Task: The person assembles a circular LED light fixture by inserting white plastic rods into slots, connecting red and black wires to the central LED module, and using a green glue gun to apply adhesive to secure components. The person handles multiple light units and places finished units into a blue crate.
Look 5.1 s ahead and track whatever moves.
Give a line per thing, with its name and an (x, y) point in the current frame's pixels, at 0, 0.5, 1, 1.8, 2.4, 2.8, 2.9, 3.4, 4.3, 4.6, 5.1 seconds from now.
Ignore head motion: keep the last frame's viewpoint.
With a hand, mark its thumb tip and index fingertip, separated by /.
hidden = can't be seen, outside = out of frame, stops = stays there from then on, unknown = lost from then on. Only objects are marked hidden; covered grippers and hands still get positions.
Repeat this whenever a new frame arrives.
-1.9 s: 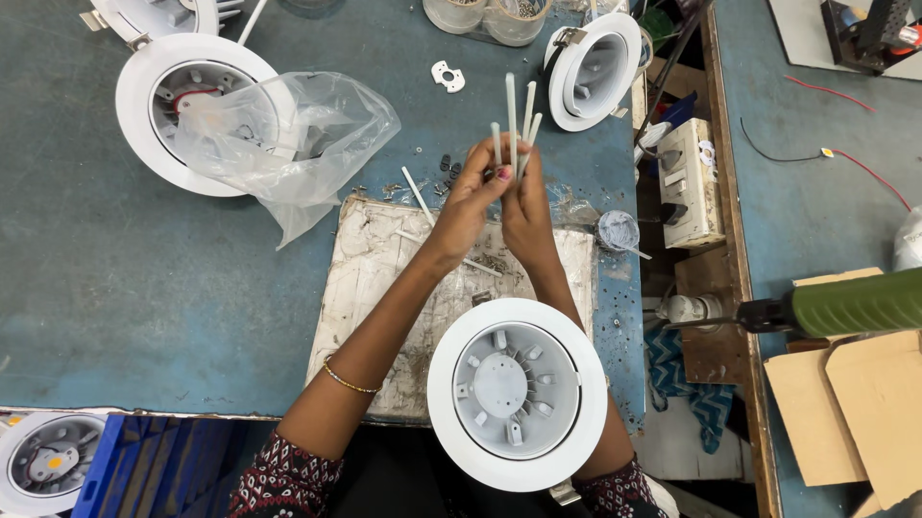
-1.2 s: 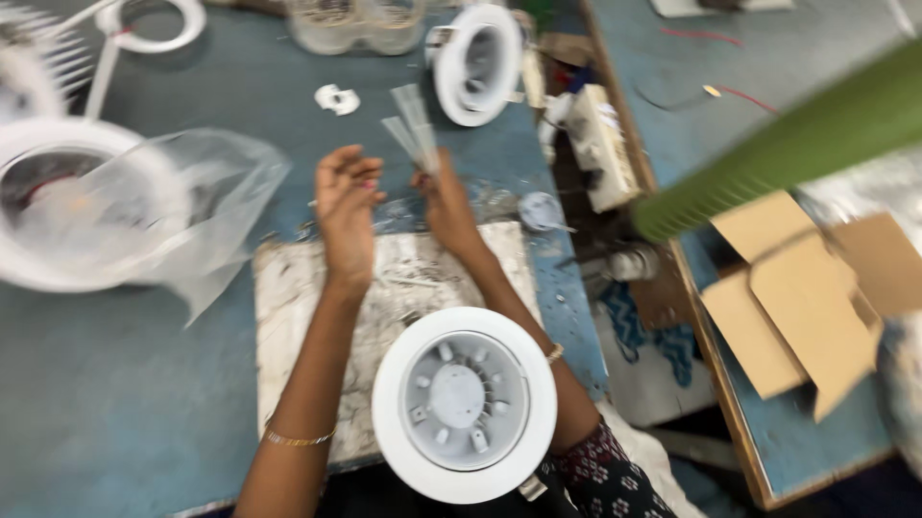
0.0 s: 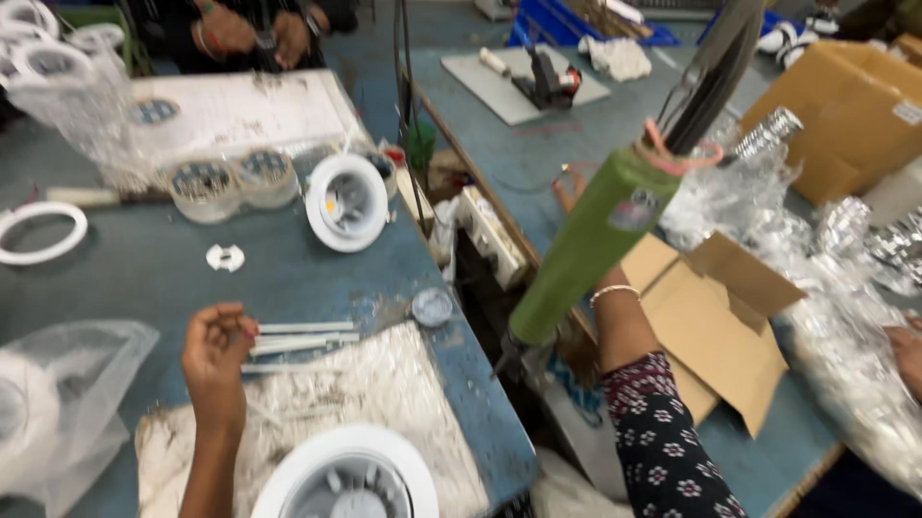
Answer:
LED chip with red and black wires: (565, 167) (554, 165) (544, 250) outside (466, 464) (464, 462) (465, 464) (464, 467) (462, 448) (467, 424) (467, 419)
small paste spatula: (450, 309) (450, 309) (450, 309) (450, 309) (452, 303) hidden hidden hidden (468, 290) (488, 344) (484, 425)
left hand: (251, 329)/(238, 310) (235, 337)/(191, 306) (140, 417)/(112, 380) outside (463, 470)/(463, 463) (459, 465)/(459, 461) (459, 468)/(459, 462) (461, 468)/(459, 464) (454, 452)/(453, 455) (452, 436)/(457, 436) (438, 442)/(456, 423)
right hand: (556, 175)/(563, 168) (550, 172)/(554, 168) (731, 306)/(709, 282) outside (457, 296)/(451, 288) (452, 307)/(447, 296) (450, 306)/(447, 298) (450, 290)/(446, 283) (486, 274)/(482, 277) (512, 322)/(505, 331) (511, 409)/(502, 407)

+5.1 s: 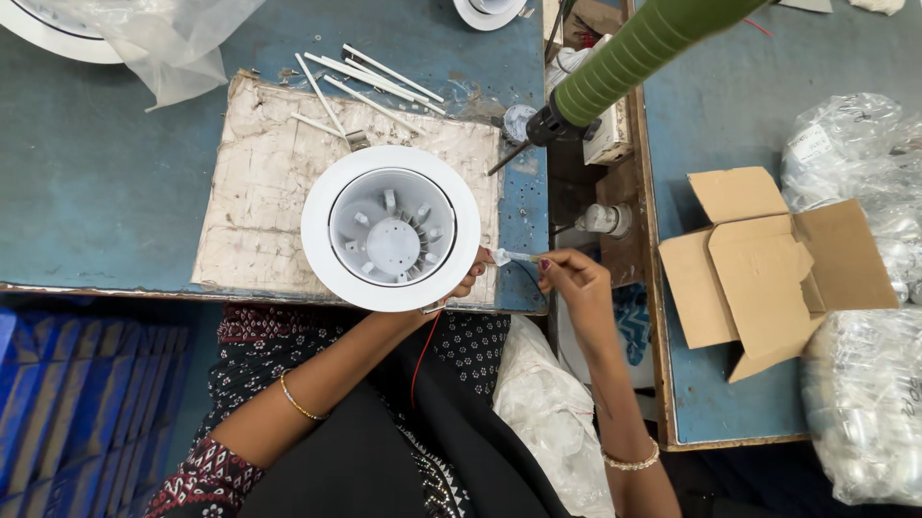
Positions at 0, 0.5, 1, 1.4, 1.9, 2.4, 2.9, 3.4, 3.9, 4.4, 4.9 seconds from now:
small paste spatula: (524, 258) (511, 264) (506, 269) (517, 265) (510, 269) (517, 270) (510, 267) (506, 276) (508, 276) (525, 272) (523, 276)
left hand: (466, 262)/(487, 257) (457, 255)/(488, 258) (455, 254)/(486, 258) (458, 254)/(489, 256) (459, 255)/(489, 258) (460, 255)/(489, 258) (459, 254)/(488, 257) (458, 253)/(488, 254) (467, 260)/(489, 259) (490, 261)/(492, 273) (488, 264)/(492, 270)
right hand: (545, 265)/(538, 261) (520, 289)/(521, 278) (513, 297)/(513, 283) (536, 290)/(535, 279) (524, 292)/(524, 277) (536, 290)/(535, 277) (521, 291)/(523, 282) (511, 303)/(514, 296) (517, 302)/(521, 296) (547, 278)/(540, 282) (545, 278)/(542, 286)

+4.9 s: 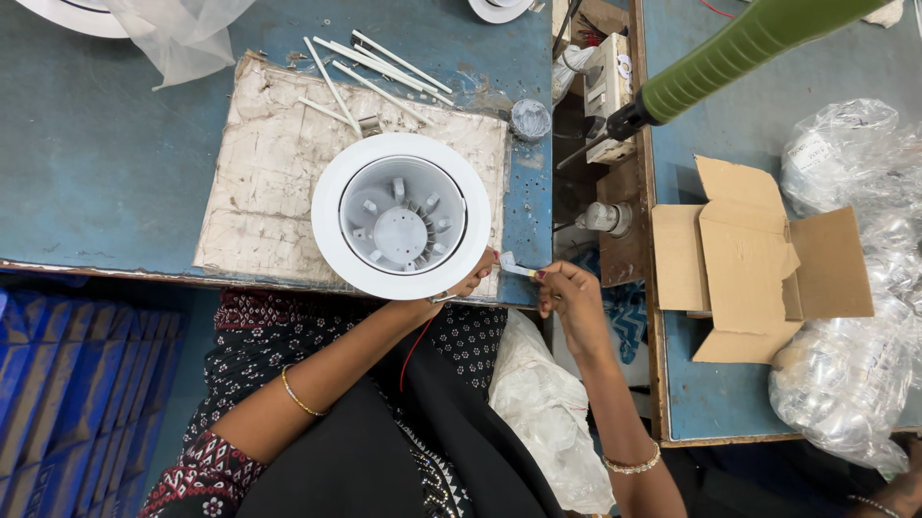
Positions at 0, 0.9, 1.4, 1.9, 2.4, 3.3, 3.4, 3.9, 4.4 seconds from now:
round white downlight housing: (401, 216) (401, 216) (401, 216) (401, 216) (401, 216) (433, 231) (429, 237) (412, 252) (419, 228)
LED chip with red and black wires: (507, 259) (508, 254) (540, 300) (477, 286) (412, 227) stops
small paste spatula: (523, 270) hidden hidden (553, 130) stops
small white LED holder disc: hidden outside outside outside outside outside outside outside (213, 39)
left hand: (488, 259)/(491, 265) (485, 258)/(495, 254) (528, 294)/(532, 297) (439, 294)/(429, 282) (377, 207)/(365, 198) (373, 42)/(361, 20) (392, 8)/outside outside (284, 82)/(284, 70)
right hand: (544, 275)/(540, 282) (574, 134)/(573, 131) (562, 329)/(546, 290) (538, 307)/(486, 278) (465, 238)/(417, 227) (480, 301)/(476, 295) (470, 273)/(478, 262) (471, 258)/(488, 242) (469, 246)/(483, 232)

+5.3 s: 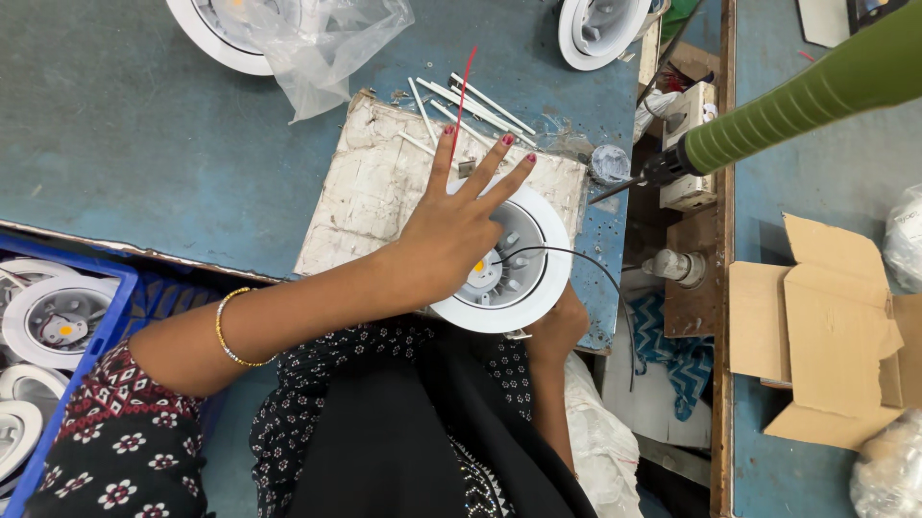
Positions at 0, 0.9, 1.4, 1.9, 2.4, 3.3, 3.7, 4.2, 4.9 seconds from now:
round white downlight housing: (496, 256) (497, 259) (443, 253) (439, 239) (429, 244) (472, 269) stops
LED chip with red and black wires: (480, 266) (480, 268) (455, 266) (443, 256) (428, 256) (474, 275) (472, 276) (480, 272) (480, 271)
small white LED holder disc: (486, 272) (486, 272) (475, 273) (460, 266) (449, 272) (481, 281) stops
left hand: (469, 251)/(471, 246) (466, 267)/(484, 255) (434, 277)/(466, 247) (425, 276)/(446, 239) (412, 272)/(430, 236) (446, 272)/(457, 256) (451, 270)/(461, 254) (460, 268)/(456, 264) (465, 269)/(463, 261)
right hand: (526, 282)/(544, 270) (517, 302)/(528, 280) (458, 311)/(465, 266) (492, 277)/(495, 248) (487, 266)/(477, 234) (525, 281)/(518, 265) (530, 278)/(520, 266) (533, 277)/(523, 264) (525, 284)/(524, 264)

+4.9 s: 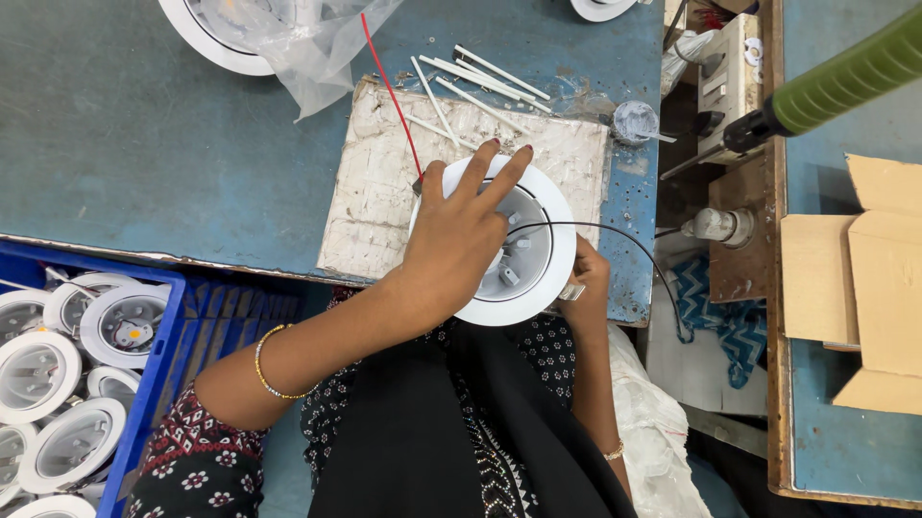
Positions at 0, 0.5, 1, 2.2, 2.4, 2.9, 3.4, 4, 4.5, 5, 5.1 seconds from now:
round white downlight housing: (493, 240) (494, 242) (493, 242) (450, 273) (447, 282) (443, 288) (446, 298) (449, 275) (450, 275) (458, 262) (461, 260)
LED chip with red and black wires: (500, 245) (505, 248) (507, 250) (470, 246) (470, 250) (467, 253) (469, 250) (470, 253) (471, 253) (476, 242) (479, 240)
small white LED holder disc: (494, 260) hidden hidden hidden hidden (467, 268) (468, 266) (470, 268) (471, 268) hidden hidden
left hand: (484, 244)/(482, 236) (491, 250)/(496, 232) (492, 250)/(498, 231) (454, 268)/(449, 234) (449, 275)/(451, 232) (441, 278)/(452, 230) (446, 277)/(453, 233) (447, 277)/(458, 234) (449, 276)/(456, 235) (458, 256)/(453, 235) (460, 255)/(452, 236)
right hand: (552, 255)/(550, 234) (539, 261)/(549, 237) (539, 262)/(547, 237) (499, 303)/(485, 274) (498, 310)/(486, 289) (501, 319)/(495, 305) (502, 324)/(489, 301) (503, 223)/(496, 181) (512, 193)/(508, 167) (496, 155)/(503, 152) (496, 155)/(504, 154)

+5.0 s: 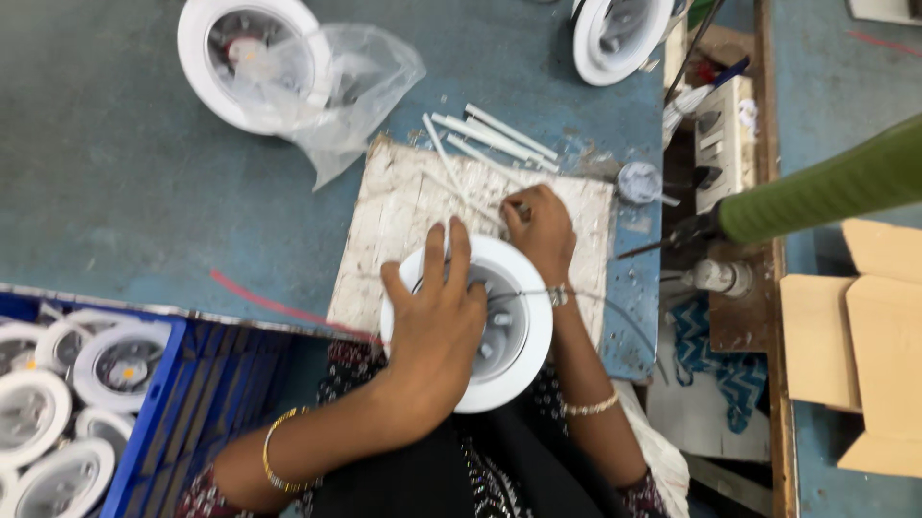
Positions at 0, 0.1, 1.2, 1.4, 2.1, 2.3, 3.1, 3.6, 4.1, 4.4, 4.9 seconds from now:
round white downlight housing: (467, 324) (469, 321) (474, 307) (475, 304) (484, 300) (484, 301) (485, 309) (474, 305) (462, 307) stops
LED chip with red and black wires: (484, 304) (487, 302) (489, 292) (487, 293) hidden hidden (490, 292) (473, 308) (463, 314) (462, 319) (465, 328)
left hand: (466, 317)/(462, 296) (468, 316)/(461, 297) (460, 314)/(458, 296) (461, 311)/(459, 291) (470, 303)/(463, 285) (470, 304)/(465, 288) (467, 314)/(464, 291) (483, 318)/(483, 316) (484, 320)/(480, 321) (470, 320)/(472, 325) (466, 308)/(458, 320)
right hand: (502, 208)/(510, 205) (502, 207)/(510, 207) (559, 393)/(554, 375) (502, 338)/(502, 321) (492, 327)/(499, 311) (493, 325)/(501, 310) (582, 339)/(576, 326) (631, 300)/(628, 292) (617, 297)/(616, 289) stops

